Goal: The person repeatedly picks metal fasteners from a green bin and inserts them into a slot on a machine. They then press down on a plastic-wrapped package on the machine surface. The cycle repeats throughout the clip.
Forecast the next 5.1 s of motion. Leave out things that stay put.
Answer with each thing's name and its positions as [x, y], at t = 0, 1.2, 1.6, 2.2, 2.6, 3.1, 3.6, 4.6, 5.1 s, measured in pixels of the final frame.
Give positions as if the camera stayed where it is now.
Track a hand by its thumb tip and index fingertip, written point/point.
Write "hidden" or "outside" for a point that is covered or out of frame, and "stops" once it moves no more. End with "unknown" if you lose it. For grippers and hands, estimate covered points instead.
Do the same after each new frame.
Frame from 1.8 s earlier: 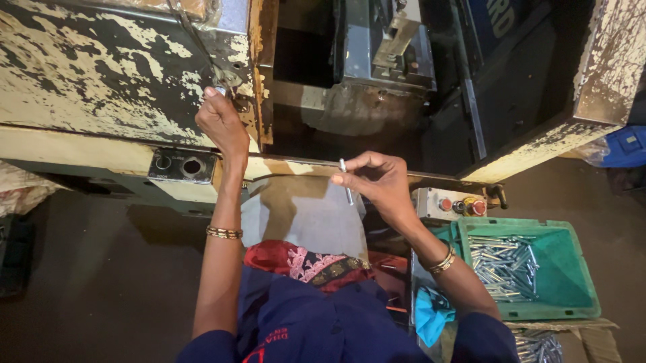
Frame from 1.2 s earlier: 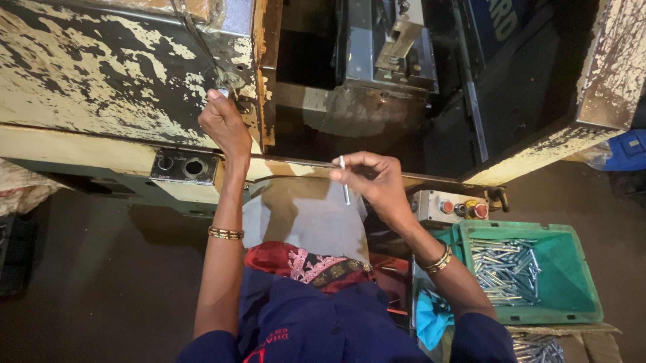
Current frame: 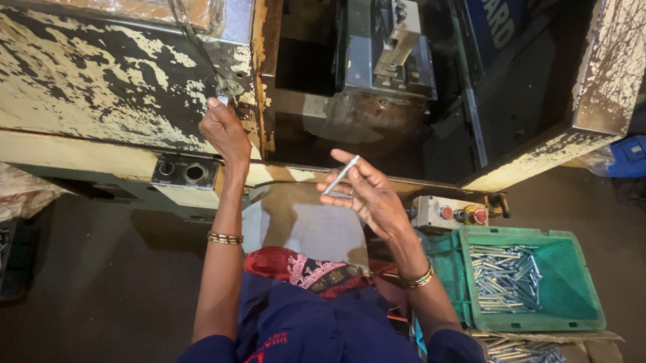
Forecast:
silver metal pin: [341, 175] hidden hidden outside outside hidden hidden outside hidden
silver metal pin: hidden outside outside outside outside outside outside outside [354, 11]
black rotary switch knob: [167, 168] [167, 168] [167, 168] [167, 168] [167, 168] [167, 168] [164, 174] [161, 184] hidden
left hand: [212, 101]/[230, 130] [214, 120]/[230, 136] [206, 109]/[230, 123] [203, 113]/[226, 126] [204, 113]/[226, 123] [226, 127]/[228, 133] [172, 174]/[152, 171] [163, 178]/[154, 174] [218, 145]/[212, 155]
right hand: [354, 170]/[335, 156] outside outside outside outside outside outside [330, 1]/outside [339, 11]/outside

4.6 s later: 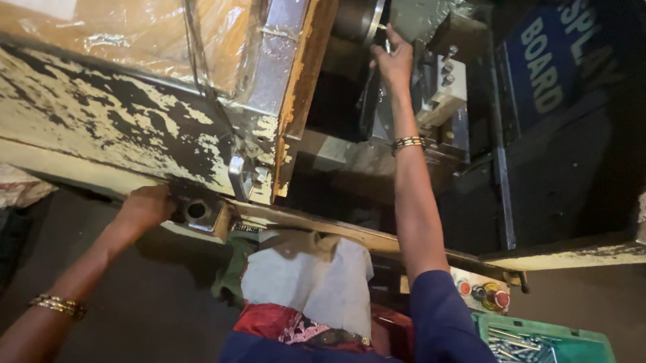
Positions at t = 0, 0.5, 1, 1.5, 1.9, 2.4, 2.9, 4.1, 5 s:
sliding machine door with peeling paint: [116, 86] [116, 86] [255, 149] [364, 144] [406, 145] [422, 163] [435, 165] [363, 140] [363, 140]
silver metal pin: [389, 45] [395, 62] [495, 256] [505, 261] [561, 309] outside hidden hidden hidden
silver metal pin: hidden hidden hidden hidden hidden hidden hidden [500, 334] [499, 321]
black rotary switch knob: [174, 205] hidden hidden hidden hidden hidden hidden hidden [163, 187]
left hand: [176, 199]/[168, 194] [234, 189]/[226, 196] [233, 191]/[220, 189] [390, 211]/[367, 217] [457, 222]/[437, 218] [454, 218]/[433, 218] [454, 218]/[455, 217] [477, 337]/[480, 315] [462, 335]/[450, 322]
right hand: [372, 45]/[388, 20] [380, 62]/[392, 37] [487, 266]/[500, 262] [484, 272]/[489, 261] [546, 317]/[542, 286] outside [527, 362]/[523, 343] [513, 338]/[505, 317] [488, 327]/[467, 317]

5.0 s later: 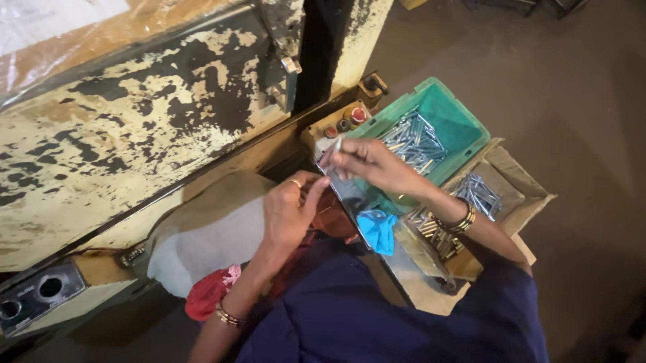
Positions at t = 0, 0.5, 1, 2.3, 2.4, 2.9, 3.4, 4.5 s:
silver metal pin: [337, 148] hidden hidden outside outside outside outside outside
left hand: [326, 180]/[317, 180] outside outside outside outside outside outside outside

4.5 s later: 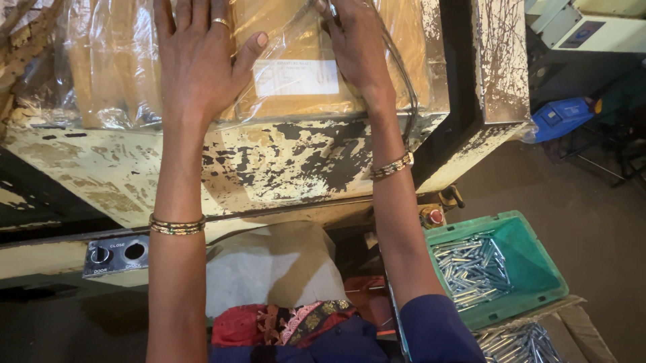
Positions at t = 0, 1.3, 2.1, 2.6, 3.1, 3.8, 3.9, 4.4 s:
sliding machine door with peeling paint: [247, 133] [247, 133] [247, 133] [247, 133] [247, 133] [247, 133] [255, 133] [147, 134]
silver metal pin: [332, 8] [332, 9] [332, 10] [330, 10] [388, 71] [482, 170] [462, 169] [405, 170]
left hand: [261, 35]/outside [262, 36]/outside [261, 35]/[220, 12] [259, 37]/outside [262, 73]/[240, 42] [418, 167]/[408, 173] [419, 166]/[409, 177] [314, 173]/[318, 191]
right hand: [321, 8]/outside [318, 5]/[324, 3] [319, 4]/[324, 1] [316, 6]/[323, 8] [346, 19]/[351, 19] [499, 174]/[479, 149] [479, 171]/[461, 151] [419, 167]/[397, 157]

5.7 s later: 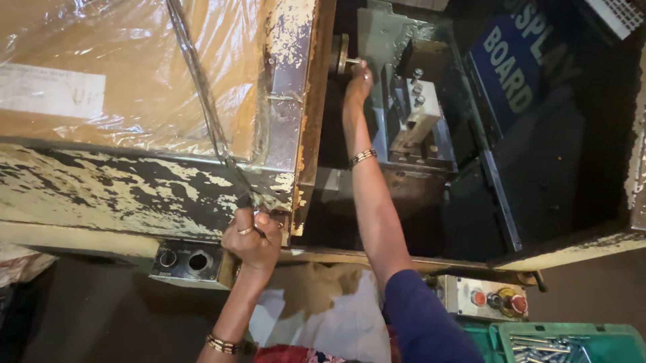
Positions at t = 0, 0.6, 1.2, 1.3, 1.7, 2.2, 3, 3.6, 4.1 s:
sliding machine door with peeling paint: [111, 161] [111, 161] [111, 161] [111, 161] [111, 161] [111, 161] [111, 161] [111, 161] [253, 192]
silver metal pin: [352, 61] [356, 67] [358, 55] [360, 60] [367, 64] [375, 73] [364, 71] [364, 70] [466, 233]
silver metal pin: hidden [366, 70] [351, 58] [353, 58] hidden hidden [352, 60] [352, 60] hidden
left hand: [259, 209]/[257, 216] [254, 208]/[254, 215] [254, 210]/[255, 219] [254, 210]/[254, 219] [258, 209]/[256, 217] [275, 240]/[260, 233] [170, 244]/[173, 266] [206, 255]/[199, 251] [235, 237]/[231, 233]
right hand: [362, 53]/[350, 55] [382, 57]/[360, 60] [366, 47]/[357, 56] [368, 49]/[365, 54] [363, 52]/[363, 52] [360, 67]/[354, 67] [348, 67]/[349, 71] [350, 70]/[348, 65] [453, 241]/[467, 240]

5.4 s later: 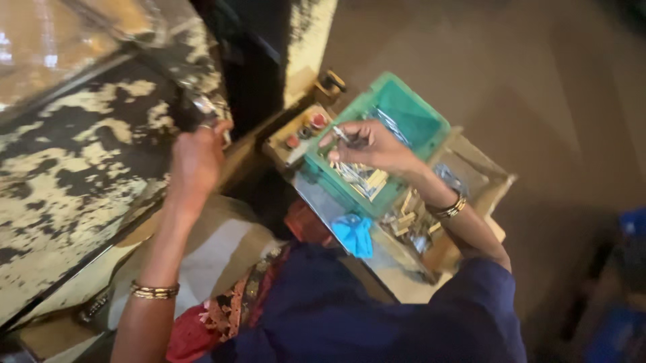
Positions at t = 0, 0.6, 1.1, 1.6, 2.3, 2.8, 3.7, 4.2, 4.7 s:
sliding machine door with peeling paint: [71, 106] [117, 109] outside stops
left hand: [221, 131]/[224, 133] [219, 123]/[213, 138] [124, 156]/[75, 129] unknown
right hand: [335, 156]/[325, 145] [449, 162]/[453, 153] [227, 128]/[215, 103] outside outside outside outside outside outside

